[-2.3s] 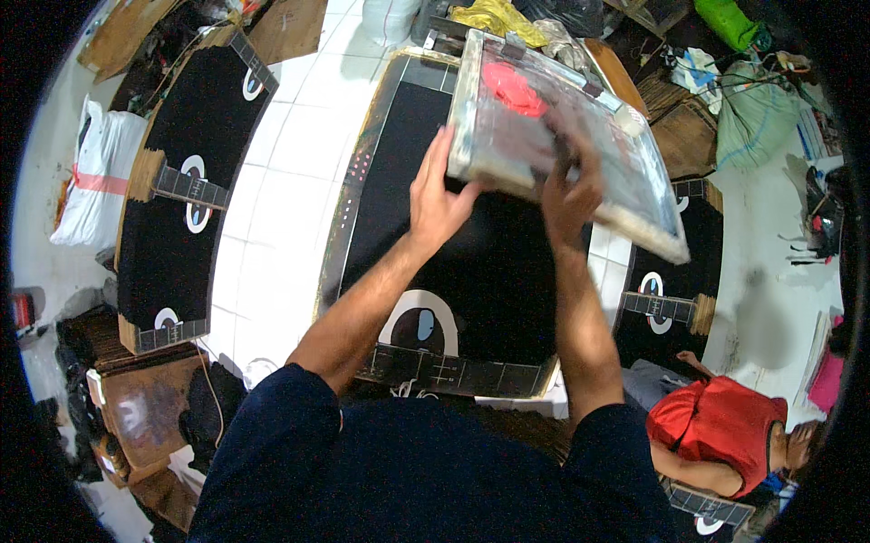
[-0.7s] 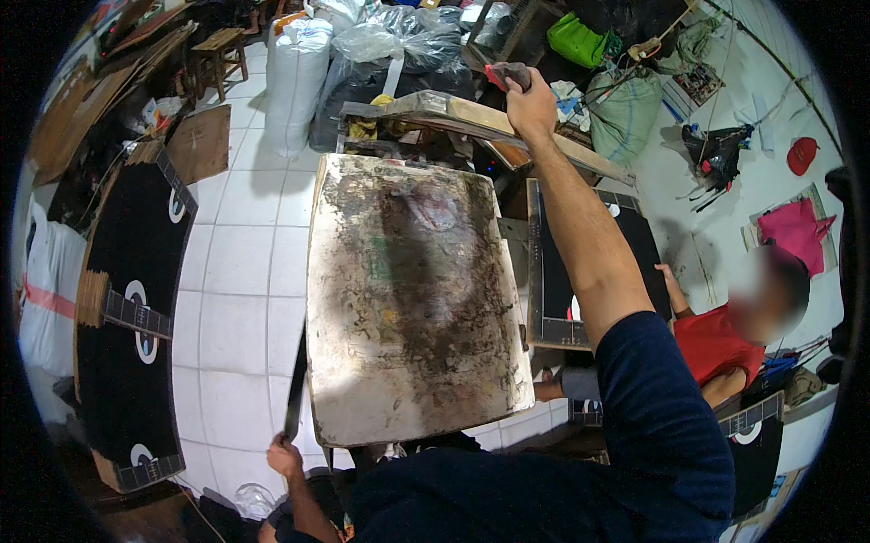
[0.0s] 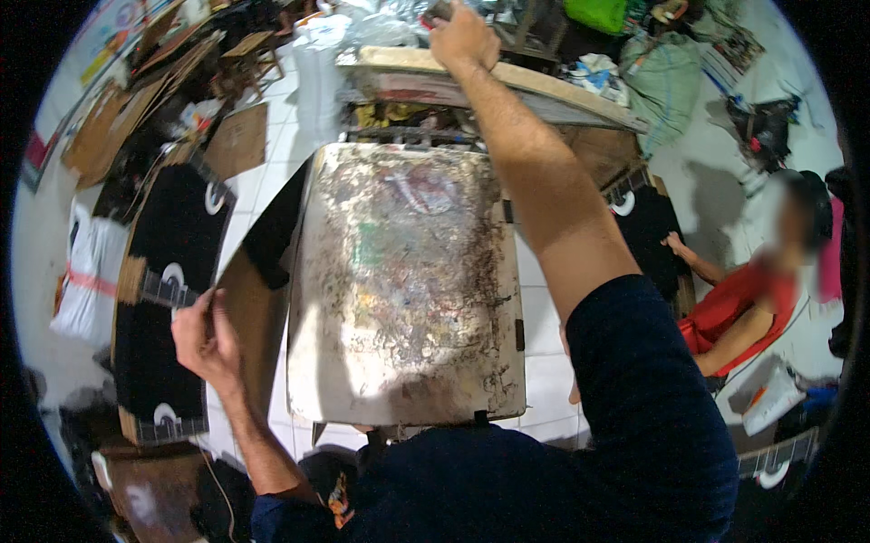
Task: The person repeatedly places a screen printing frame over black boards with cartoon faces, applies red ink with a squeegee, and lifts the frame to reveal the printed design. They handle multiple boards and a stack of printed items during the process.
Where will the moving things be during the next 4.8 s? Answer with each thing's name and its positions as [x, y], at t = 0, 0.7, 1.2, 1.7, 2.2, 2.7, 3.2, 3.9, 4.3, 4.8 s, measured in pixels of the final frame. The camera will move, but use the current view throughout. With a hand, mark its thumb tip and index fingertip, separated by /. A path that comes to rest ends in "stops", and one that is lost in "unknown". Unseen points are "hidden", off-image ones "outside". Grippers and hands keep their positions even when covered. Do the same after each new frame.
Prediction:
wooden screen printing frame: [492, 90] [461, 83] [452, 78] [461, 83] [467, 86] [491, 95] [474, 132] [449, 187] [438, 204] [437, 200]
small squeegee with red ink: [438, 15] [442, 11] outside hidden hidden hidden hidden [428, 196] [404, 173] [407, 188]
black board with cartoon eyes: [258, 278] [354, 289] [375, 281] [400, 305] [406, 300] [403, 297] [405, 295] [382, 286] stops
left hand: [213, 299]/[211, 295] [267, 374]/[240, 381] [261, 369]/[275, 379] [297, 385]/[279, 387] [303, 377]/[281, 368] [299, 372]/[269, 349] [303, 369]/[276, 363] [334, 224]/[365, 225] [383, 293]/[348, 263] [384, 300]/[351, 264]
right hand: [435, 21]/[449, 12] [450, 18]/[462, 2] [469, 0]/outside [468, 8]/outside outside outside outside [427, 191]/[432, 182] [413, 178]/[405, 163] [415, 188]/[406, 177]

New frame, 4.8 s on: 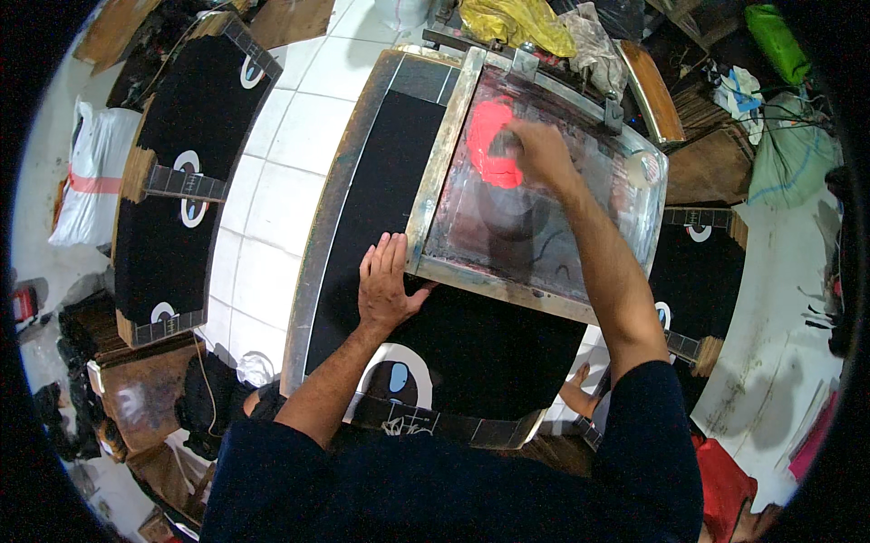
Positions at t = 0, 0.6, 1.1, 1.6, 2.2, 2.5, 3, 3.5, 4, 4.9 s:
wooden screen printing frame: [541, 183] [537, 190] [531, 188] [538, 191] [604, 148] [610, 80] [640, 75] [649, 78] [649, 78] [667, 74]
small squeegee with red ink: [504, 143] [510, 158] [509, 130] [514, 181] [691, 86] [732, 42] [752, 44] [757, 36] outside outside
black board with cartoon eyes: hidden hidden hidden hidden hidden hidden [362, 270] [336, 278] [232, 248] [391, 254]
left hand: [431, 285]/[402, 235] [432, 276]/[398, 227] [430, 280]/[406, 236] [432, 275]/[407, 233] [415, 186]/[360, 123] [317, 305]/[315, 307] [336, 362]/[333, 348] [285, 352]/[286, 346] [199, 309]/[195, 301] [255, 348]/[264, 357]
right hand: [516, 148]/[508, 127] [522, 163]/[518, 148] [517, 136]/[511, 114] [529, 194]/[520, 172] [687, 115]/[708, 100] [732, 51]/[751, 52] [752, 42]/[775, 55] [757, 37]/[780, 52] outside outside

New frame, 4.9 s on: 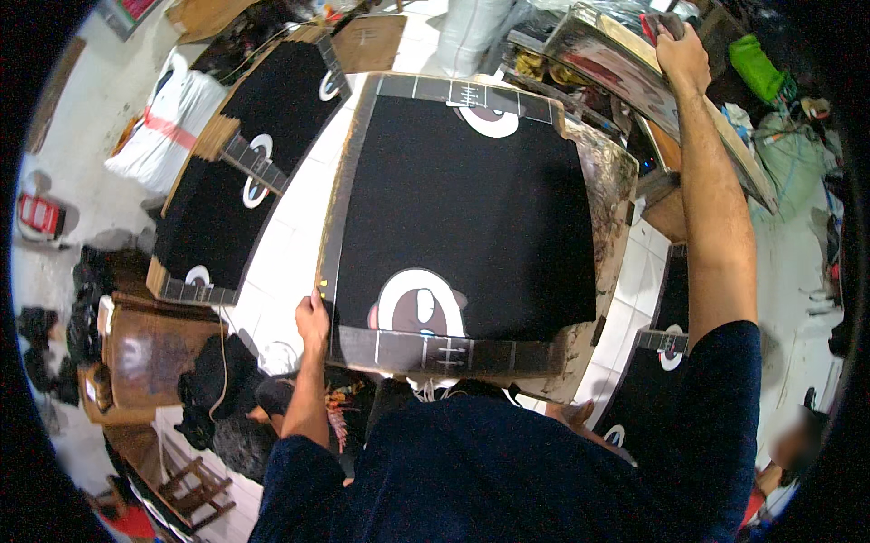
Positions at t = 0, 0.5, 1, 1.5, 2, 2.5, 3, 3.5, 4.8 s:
wooden screen printing frame: [646, 81] [639, 79] [652, 91] [665, 108] [679, 127] [586, 183] [573, 174] stops
small squeegee with red ink: [662, 27] hidden hidden hidden hidden [566, 160] [545, 143] [546, 134] [555, 169]
black board with cartoon eyes: [459, 224] [511, 253] [506, 252] [508, 251] [501, 243] stops
left hand: [316, 290]/[319, 306] [363, 287]/[358, 298] [371, 310]/[351, 294] [372, 304]/[349, 287] [417, 234]/[391, 204] [480, 208]/[463, 209] [491, 246]/[477, 196] [488, 249]/[477, 197] [492, 240]/[494, 201]
right hand: [662, 29]/[678, 24] [671, 33]/[681, 31] [675, 19]/[684, 16] outside [664, 54]/[666, 47] [569, 169]/[573, 157] [554, 149]/[550, 139] [556, 140]/[551, 131] [562, 176]/[557, 160]

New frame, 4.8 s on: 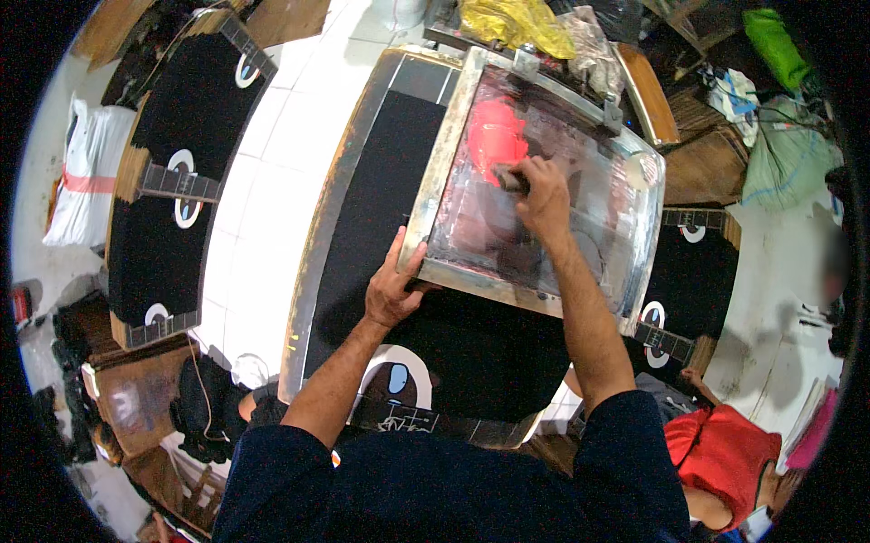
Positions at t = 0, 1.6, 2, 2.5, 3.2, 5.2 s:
wooden screen printing frame: [533, 183] [627, 67] [651, 57] [674, 73] [668, 70] [707, 123]
small squeegee with red ink: [511, 178] [750, 66] [750, 35] outside outside hidden
black board with cartoon eyes: hidden [352, 279] [305, 254] [227, 354] [394, 250] [453, 270]
left hand: [428, 283]/[424, 242] [333, 369]/[335, 362] [261, 316]/[260, 317] [228, 397]/[221, 404] [260, 335]/[260, 343] [306, 351]/[277, 336]
right hand: [521, 187]/[515, 166] [752, 69]/[768, 70] [756, 40]/[769, 40] outside unknown

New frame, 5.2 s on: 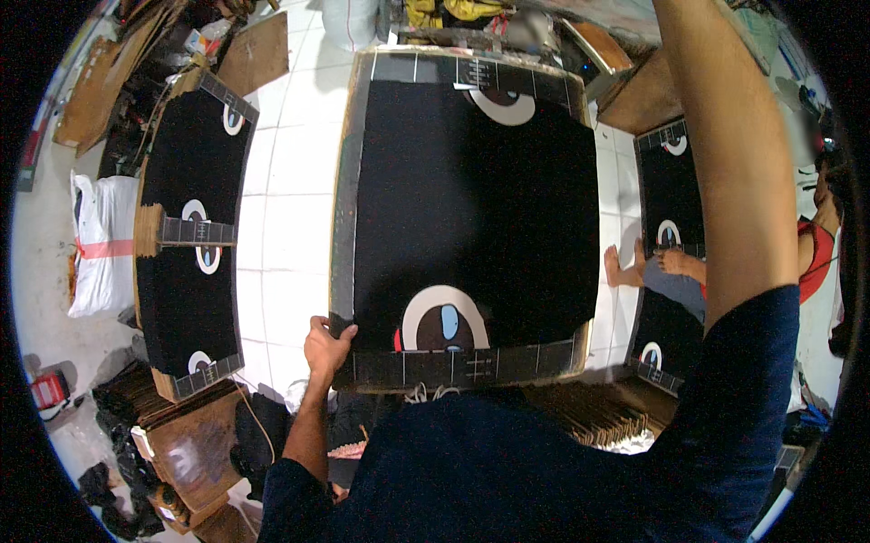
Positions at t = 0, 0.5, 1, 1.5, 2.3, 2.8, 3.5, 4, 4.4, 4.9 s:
wooden screen printing frame: [612, 14] [579, 30] [529, 124] [515, 118] [514, 117] [512, 116] [516, 120] [513, 118] [519, 120] [520, 93]
small squeegee with red ink: hidden outside [507, 96] [460, 63] [476, 98] [469, 83] [485, 110] [470, 84] [495, 121] [558, 102]
left hand: [354, 329]/[324, 323] [392, 239]/[353, 213] [422, 199]/[419, 213] [450, 232]/[413, 189] [452, 234]/[417, 189] [455, 235]/[419, 188] [458, 225]/[411, 184] [454, 225]/[415, 185] [457, 220]/[421, 182] [495, 157]/[436, 103]

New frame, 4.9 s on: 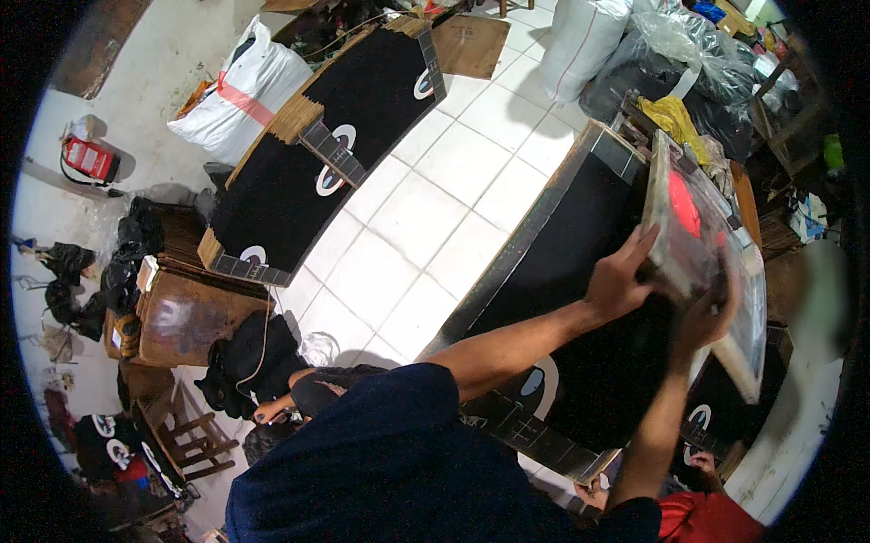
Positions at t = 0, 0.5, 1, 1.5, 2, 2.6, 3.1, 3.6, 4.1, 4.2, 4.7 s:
wooden screen printing frame: [704, 251] [745, 200] [747, 222] [697, 284] [686, 284] [672, 279] [671, 279] [671, 277] [676, 280] [675, 277] [678, 263]
small squeegee with red ink: [718, 271] [803, 181] [793, 182] [667, 304] [639, 319] stops
left hand: [659, 286]/[653, 220] [497, 212]/[489, 205] [609, 246]/[609, 240] [578, 238]/[586, 245] [541, 253]/[546, 263] [523, 246]/[529, 259] [522, 242]/[529, 257] [530, 247]/[539, 261] [523, 245]/[545, 262] [532, 250]/[552, 265] [403, 268]/[407, 264]
right hand: [713, 281]/[723, 264] [803, 194]/[812, 182] [789, 203]/[801, 188] [646, 319]/[662, 296] [603, 339]/[621, 320] [596, 394]/[588, 391] [611, 397]/[606, 391] [722, 435]/[719, 438] [629, 348]/[629, 355] [631, 352]/[634, 357] [650, 351]/[656, 355]

